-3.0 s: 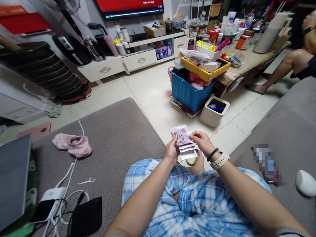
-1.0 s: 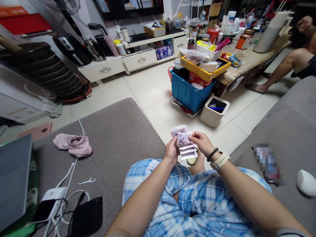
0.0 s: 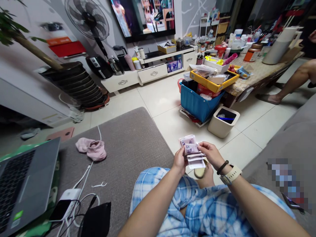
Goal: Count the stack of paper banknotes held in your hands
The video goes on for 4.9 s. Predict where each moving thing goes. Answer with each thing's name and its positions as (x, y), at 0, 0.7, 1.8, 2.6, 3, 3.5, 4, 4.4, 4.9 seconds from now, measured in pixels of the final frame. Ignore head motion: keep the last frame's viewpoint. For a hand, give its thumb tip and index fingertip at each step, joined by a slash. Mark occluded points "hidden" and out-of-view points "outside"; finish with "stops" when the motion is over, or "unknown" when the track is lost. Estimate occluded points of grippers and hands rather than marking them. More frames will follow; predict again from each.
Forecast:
left hand: (186, 145)/(189, 146) (191, 149)/(191, 146) (187, 146)/(191, 146) (188, 150)/(191, 150) (187, 150)/(190, 149) (188, 146)/(193, 145) (193, 148)/(197, 145) (189, 145)/(193, 145) (192, 147)/(193, 145)

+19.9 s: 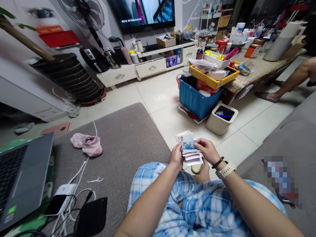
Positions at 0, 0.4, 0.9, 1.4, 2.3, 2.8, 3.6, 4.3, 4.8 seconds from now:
right hand: (194, 144)/(195, 147) (193, 144)/(195, 147) (195, 140)/(196, 148) (194, 143)/(198, 140) (195, 142)/(196, 145) stops

